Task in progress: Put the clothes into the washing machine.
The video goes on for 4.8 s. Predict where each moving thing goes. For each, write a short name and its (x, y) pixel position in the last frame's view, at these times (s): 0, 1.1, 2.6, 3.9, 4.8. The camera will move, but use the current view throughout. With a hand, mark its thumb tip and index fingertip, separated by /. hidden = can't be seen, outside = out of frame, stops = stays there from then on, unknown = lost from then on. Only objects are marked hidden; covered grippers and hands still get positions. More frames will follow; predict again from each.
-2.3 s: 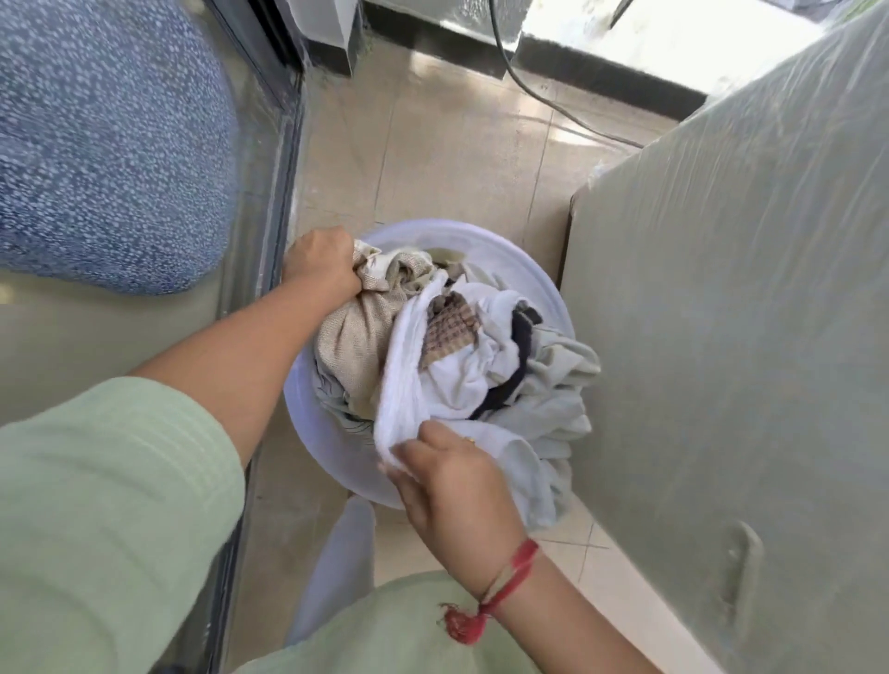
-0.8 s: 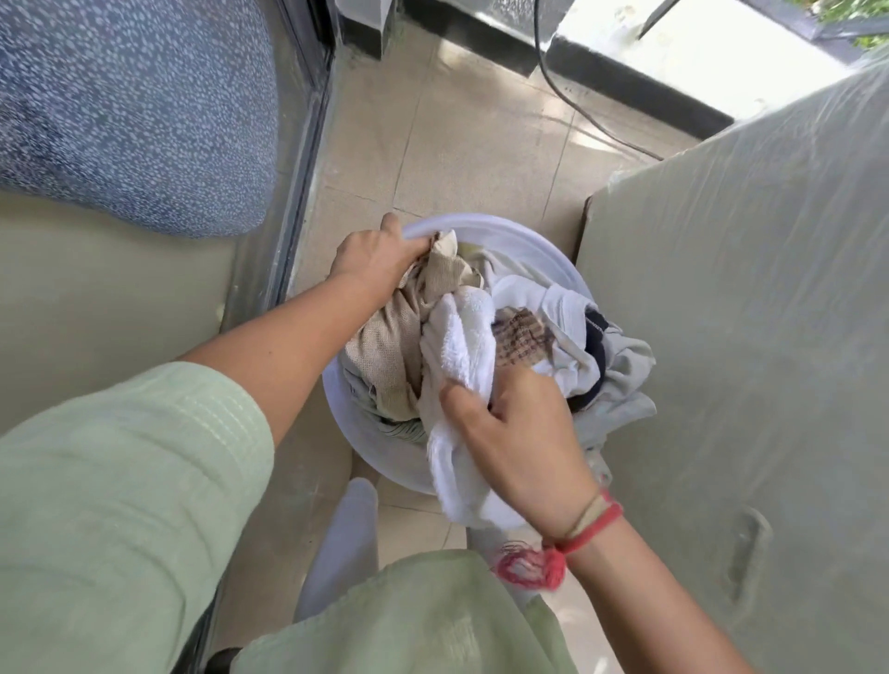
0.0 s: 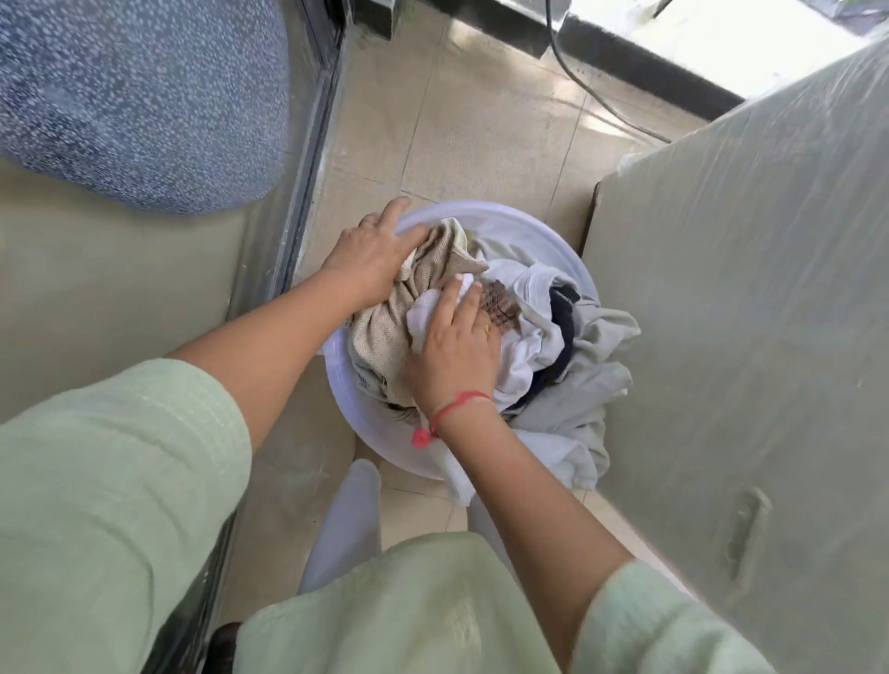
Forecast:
white towel: (433, 320) (463, 364) (499, 313) hidden hidden
left hand: (384, 269)/(426, 224) (383, 256)/(388, 252) (388, 244)/(369, 225) unknown
right hand: (416, 352)/(449, 301) (529, 429)/(489, 368) (555, 352)/(570, 336) unknown

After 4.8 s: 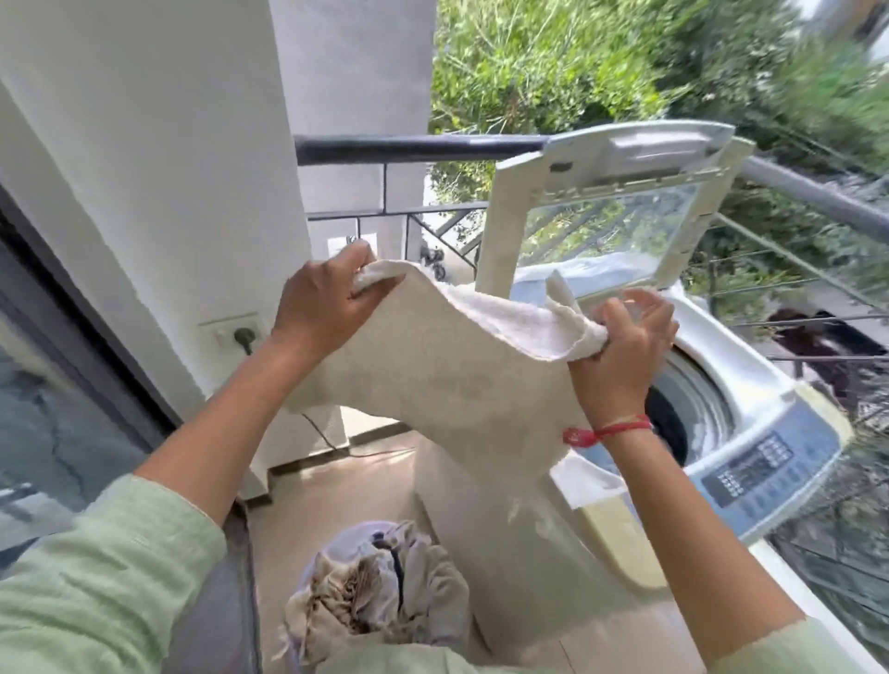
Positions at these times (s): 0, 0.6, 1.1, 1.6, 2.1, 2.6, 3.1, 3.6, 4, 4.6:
white towel: (451, 375) (678, 329) (715, 318) (644, 397) (618, 429) (629, 436) stops
beige cloth: (326, 605) (326, 605) (326, 605) (326, 605) (326, 605) (326, 605) (326, 605) (326, 605) (317, 619) (351, 531)
left hand: (406, 273)/(369, 276) (601, 292)/(579, 288) (661, 309)/(640, 307) (574, 346)/(575, 333) (590, 446)/(571, 436) (558, 399)/(536, 379) outside outside outside/(306, 671) outside/(274, 660)
right hand: (576, 323)/(585, 323) (803, 262)/(800, 272) (748, 315)/(752, 308) (659, 341)/(658, 334) (652, 438)/(630, 425) (605, 396)/(584, 384) (441, 589)/(414, 581) (367, 650)/(357, 626) (359, 633)/(355, 625) (393, 496)/(381, 491)

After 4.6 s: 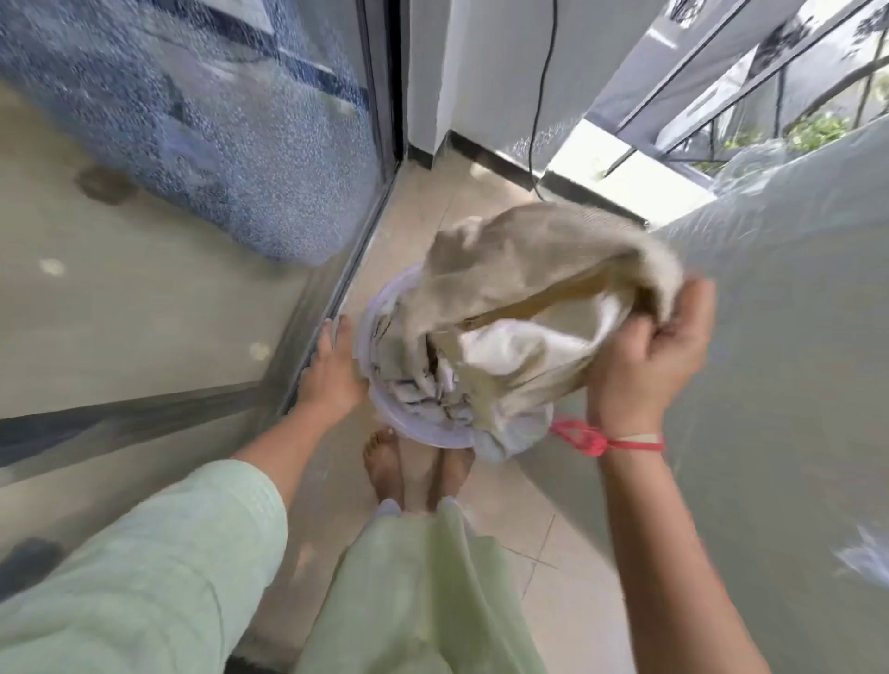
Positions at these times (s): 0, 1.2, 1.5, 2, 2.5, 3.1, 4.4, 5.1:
beige cloth: (535, 299) (517, 329) (528, 301) hidden hidden hidden outside outside
brown checked cloth: hidden (407, 322) (374, 332) hidden hidden hidden outside hidden
left hand: (373, 374)/(350, 320) (352, 290)/(365, 275) (319, 216)/(374, 120) unknown
right hand: (644, 312)/(648, 291) (481, 377)/(472, 341) (538, 371)/(514, 336) unknown

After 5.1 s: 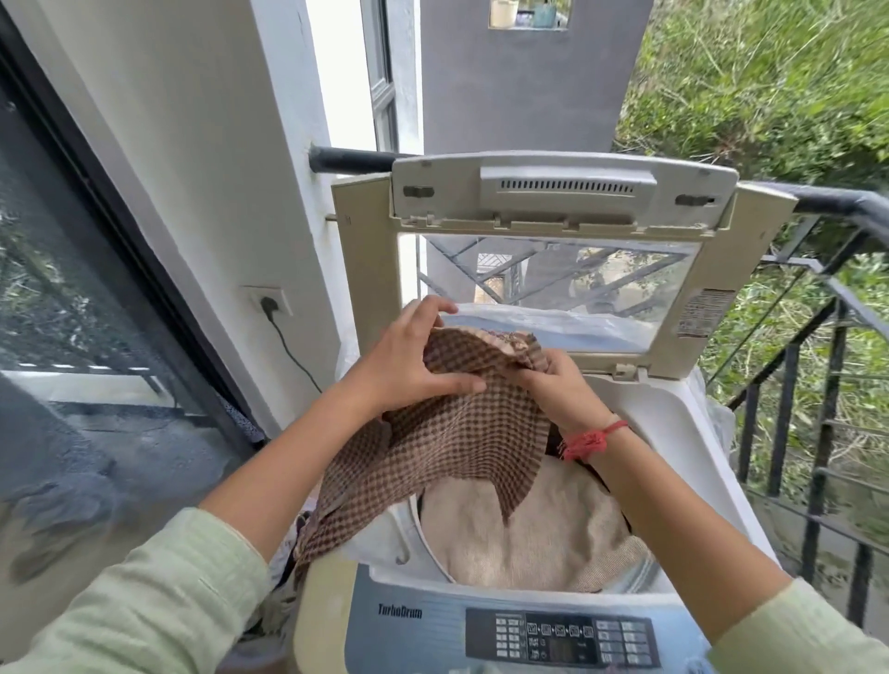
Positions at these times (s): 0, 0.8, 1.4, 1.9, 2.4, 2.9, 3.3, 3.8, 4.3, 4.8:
brown checked cloth: (444, 431) (565, 434) (640, 465) (514, 478) (508, 500) (502, 506) (503, 495) (504, 489) (504, 489) hidden
left hand: (484, 383)/(458, 314) (491, 377)/(462, 401) (547, 509)/(561, 463) (457, 423)/(454, 408) (474, 529)/(471, 484) (474, 601)/(471, 523) (490, 532)/(482, 496) (245, 471)/(236, 462) (90, 656)/(85, 631) (178, 653)/(179, 632)
right hand: (496, 372)/(492, 368) (669, 393)/(669, 415) (709, 396)/(640, 386) (630, 417)/(628, 407) (579, 583)/(552, 513) (552, 600)/(544, 576) (550, 523)/(546, 500) (413, 473)/(412, 441) (166, 562)/(179, 537) (273, 558)/(279, 538)

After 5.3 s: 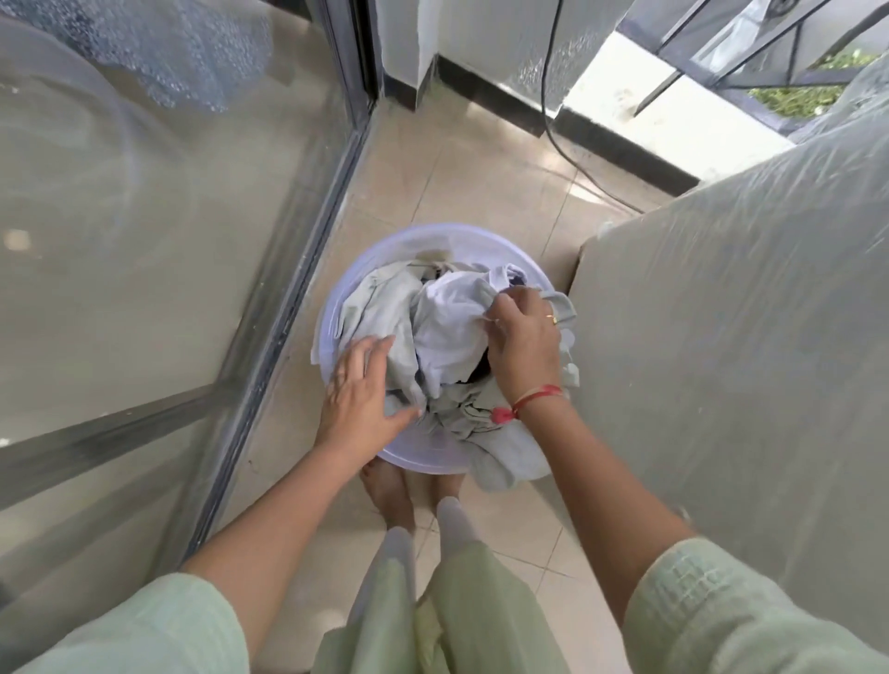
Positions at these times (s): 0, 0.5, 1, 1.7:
white garment: (451, 322) (467, 321) (420, 320) (402, 318)
black garment: (483, 364) (483, 364) (483, 364) (475, 348)
left hand: (424, 410)/(390, 332) (418, 363)/(443, 326) (396, 337)/(396, 362) (376, 335)/(385, 337)
right hand: (494, 325)/(491, 323) (474, 344)/(477, 354) (483, 369)/(518, 323) (529, 301)/(530, 327)

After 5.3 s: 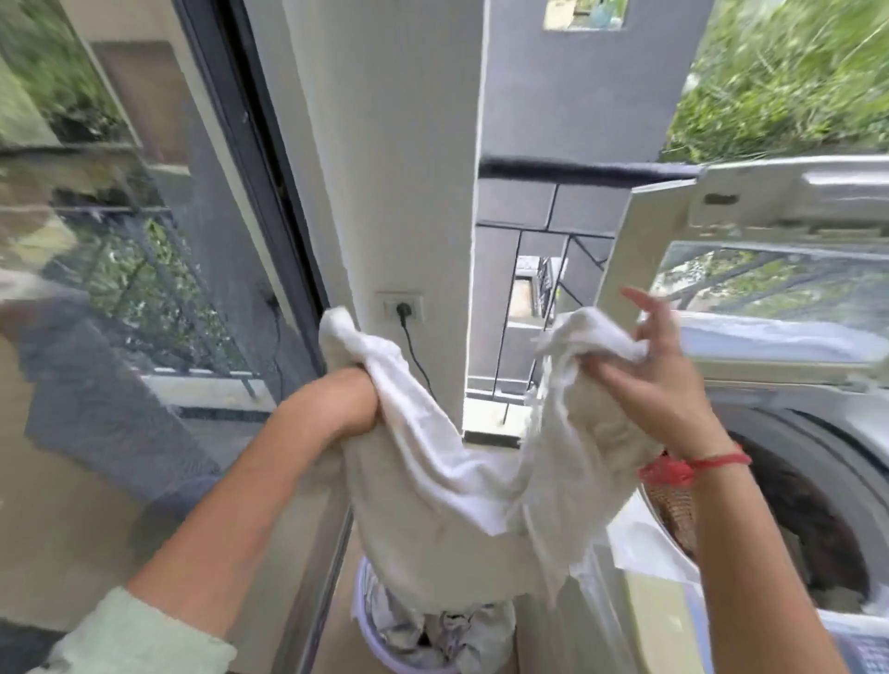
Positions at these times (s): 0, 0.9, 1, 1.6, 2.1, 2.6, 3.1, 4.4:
white garment: (472, 486) (752, 444) (793, 440) outside outside outside (711, 527) (659, 475)
left hand: (368, 405)/(361, 398) (838, 335)/(771, 347) (867, 324)/(806, 329) outside outside/(881, 399) (811, 494)/outside (687, 473)/(701, 443) (343, 606)/(333, 588)
right hand: (574, 350)/(603, 295) outside outside outside outside outside (805, 482)/(759, 437) (448, 534)/(442, 523)

